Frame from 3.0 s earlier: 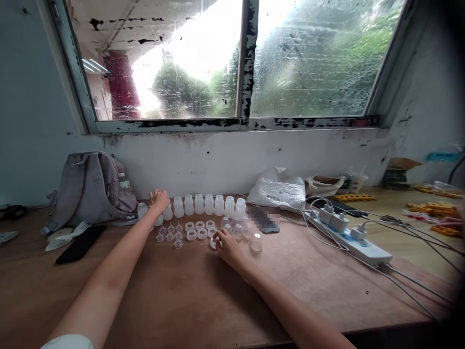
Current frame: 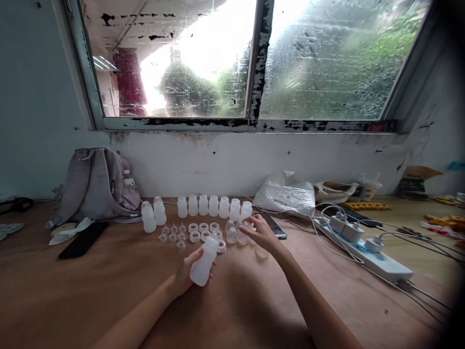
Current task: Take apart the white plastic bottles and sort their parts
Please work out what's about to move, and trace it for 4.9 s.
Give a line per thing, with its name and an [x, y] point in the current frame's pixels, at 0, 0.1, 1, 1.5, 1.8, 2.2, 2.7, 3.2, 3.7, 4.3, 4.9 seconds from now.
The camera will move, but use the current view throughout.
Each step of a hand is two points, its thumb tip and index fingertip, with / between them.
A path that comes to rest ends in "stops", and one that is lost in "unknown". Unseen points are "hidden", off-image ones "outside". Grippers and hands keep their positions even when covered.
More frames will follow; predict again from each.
white plastic bottle body: [203, 265] [202, 263] [208, 275] [199, 266] [202, 269] [203, 270] [204, 266] [203, 251] [198, 247] [186, 223] [172, 204]
clear dome cap: [245, 231] [247, 235] [251, 246] stops
white screw ring: [211, 245] [208, 242] [216, 251] [209, 244] [213, 248] [215, 249] [218, 239] [221, 238] [214, 251] [216, 250] [215, 254]
clear silicone nipple: [213, 238] [210, 234] [219, 244] [213, 236] [217, 241] [219, 240] [222, 234] [224, 233] [217, 244] [218, 243] [217, 247]
left hand: [204, 247]/[214, 253] [202, 245]/[212, 250] [217, 264]/[218, 268] [201, 249]/[213, 259] [206, 253]/[216, 263] [208, 255]/[218, 264] [208, 255]/[216, 257] [209, 255]/[202, 240] [201, 246]/[193, 228] [185, 216]/[184, 216] [175, 198]/[171, 199]
right hand: [242, 227]/[242, 224] [244, 237]/[243, 232] [212, 242]/[218, 251] [223, 233]/[222, 234] [221, 235]/[219, 239] [223, 234]/[223, 238] [226, 231]/[223, 231] [228, 229]/[225, 229] [217, 238]/[217, 241] [218, 239]/[218, 240] [216, 244]/[215, 246]

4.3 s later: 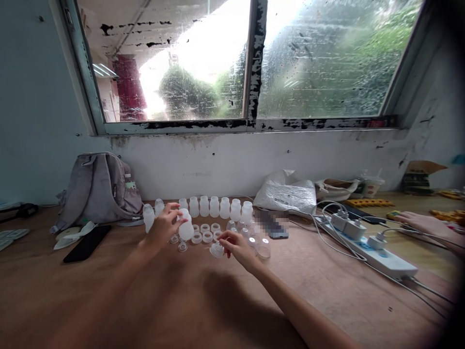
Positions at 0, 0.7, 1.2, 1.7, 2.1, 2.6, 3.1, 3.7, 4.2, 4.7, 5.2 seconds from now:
white plastic bottle body: [185, 225] [172, 207] [174, 211] stops
white screw ring: [217, 251] [216, 255] [214, 260] [215, 265] [214, 264] [212, 261] [211, 261] [210, 261] [210, 260] [209, 259] [207, 254]
clear silicone nipple: [219, 244] [218, 248] [216, 253] [216, 258] [215, 258] [212, 255] [210, 255] [210, 255] [211, 255] [209, 255] [208, 252]
left hand: [185, 218]/[184, 218] [176, 201]/[172, 201] [176, 207]/[173, 208] [173, 207]/[174, 206] [177, 206]/[179, 196] [207, 249]/[213, 246] [207, 253]/[213, 252] [205, 257]/[214, 255] [207, 255]/[216, 251] [216, 268]/[217, 246] [213, 260]/[214, 245]
right hand: [218, 239]/[218, 241] [217, 245]/[216, 247] [217, 250]/[214, 251] [216, 256]/[212, 257] [214, 266]/[214, 256] [214, 258]/[215, 256] [210, 259]/[212, 258] [209, 264]/[214, 260] [210, 254]/[215, 258] [212, 249]/[214, 254] [212, 251]/[214, 248]

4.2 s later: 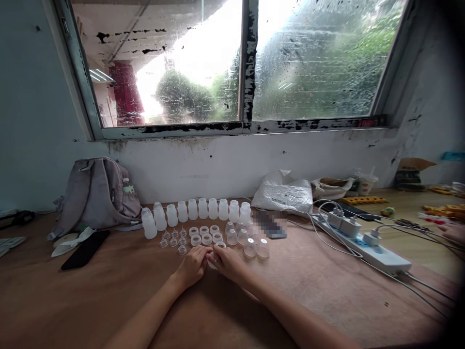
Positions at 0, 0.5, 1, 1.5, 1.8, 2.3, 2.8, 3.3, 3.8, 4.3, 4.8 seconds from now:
white screw ring: [210, 262] [208, 261] [206, 256] [206, 253] [207, 251] [204, 250] [208, 256] [207, 257] [208, 251] stops
clear silicone nipple: [210, 257] [208, 257] [207, 254] [206, 252] [207, 249] [204, 250] [205, 252] [172, 246] [173, 249] stops
left hand: [207, 258]/[216, 253] [215, 270]/[216, 248] [212, 262]/[213, 247] [209, 260]/[212, 244] [210, 258]/[211, 242] [205, 257]/[207, 243] [209, 257]/[212, 245] [173, 248]/[173, 244] [173, 252]/[174, 248] [174, 251]/[174, 248] [167, 228]/[168, 225]
right hand: [210, 256]/[214, 260] [211, 251]/[214, 256] [212, 253]/[213, 250] [214, 252]/[211, 248] [216, 249]/[213, 246] [222, 241]/[218, 235] [214, 252]/[212, 248] [211, 262]/[208, 258] [215, 254]/[209, 249] [216, 252]/[211, 244] [217, 250]/[212, 244]

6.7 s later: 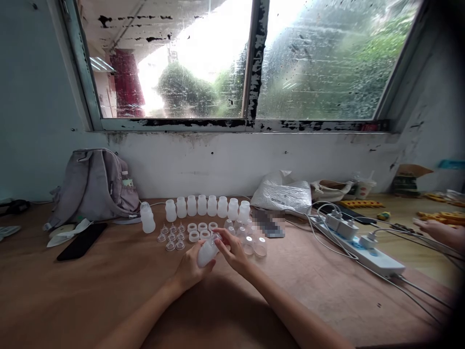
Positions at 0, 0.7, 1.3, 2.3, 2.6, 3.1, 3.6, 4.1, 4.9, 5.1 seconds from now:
white plastic bottle body: [206, 253] [211, 247] [208, 244] [213, 253] [213, 255] [204, 274] [207, 256] [200, 249] stops
clear dome cap: [216, 239] [220, 234] [216, 234] [222, 239] [222, 241] [223, 243] [235, 226] [236, 229] [232, 244] [232, 245]
white screw ring with clear nipple: [213, 243] [217, 239] [215, 238] [220, 245] [220, 247] [220, 254] [216, 249] [205, 239] stops
left hand: [214, 260]/[212, 243] [219, 254]/[217, 241] [214, 251]/[211, 233] [217, 263]/[214, 244] [220, 264]/[217, 248] [217, 263]/[221, 264] [216, 265]/[215, 249] [209, 252]/[204, 239] stops
right hand: [217, 240]/[212, 232] [221, 230]/[216, 227] [221, 227]/[215, 225] [222, 230]/[224, 245] [223, 230]/[226, 247] [224, 233]/[226, 248] [235, 219]/[236, 235] [235, 232]/[235, 224] [229, 239]/[238, 240] [228, 238]/[238, 241]

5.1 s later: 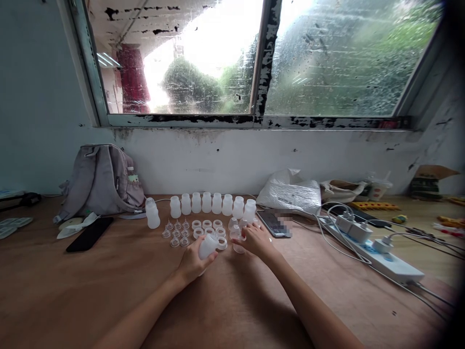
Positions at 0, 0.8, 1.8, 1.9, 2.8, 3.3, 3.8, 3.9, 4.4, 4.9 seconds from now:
white plastic bottle body: [207, 248] [208, 248] [207, 274] [204, 267] [206, 269] [202, 251] [207, 246] [208, 246] [206, 242] [169, 204]
white screw ring with clear nipple: [211, 239] [214, 241] [217, 247] [211, 242] [219, 246] [224, 237] [223, 241] stops
left hand: [216, 252]/[210, 238] [216, 254]/[211, 240] [211, 252]/[222, 266] [206, 247]/[218, 259] [208, 243]/[226, 258] [207, 243]/[206, 228] [208, 255]/[205, 237] [207, 255]/[207, 236] [201, 247]/[206, 235] [170, 202]/[170, 197]
right hand: [233, 237]/[244, 240] [254, 221]/[258, 229] [215, 248]/[213, 240] [217, 245]/[217, 229] [226, 235]/[224, 237] [231, 229]/[227, 226] stops

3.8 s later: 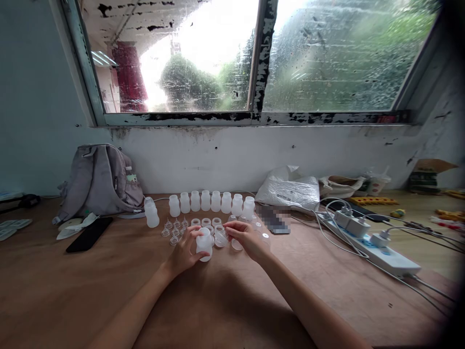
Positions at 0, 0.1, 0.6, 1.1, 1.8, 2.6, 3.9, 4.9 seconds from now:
white plastic bottle body: [205, 244] [206, 243] [204, 240] [168, 203] [165, 209] stops
white screw ring with clear nipple: [221, 238] [221, 239] [221, 238] [221, 239] [220, 239] [217, 245] [211, 255] [209, 256]
left hand: [207, 252]/[204, 235] [205, 252]/[205, 234] [200, 245]/[204, 233] [168, 201]/[169, 196] [165, 207]/[166, 204] [186, 217]/[188, 209] [205, 250]/[209, 245] [203, 251]/[209, 248]
right hand: [227, 228]/[224, 227] [227, 229]/[223, 227] [228, 228]/[224, 226] [228, 229]/[224, 227] [225, 232]/[222, 230] [220, 236]/[218, 238] [208, 259]/[204, 244] [208, 261]/[205, 244]

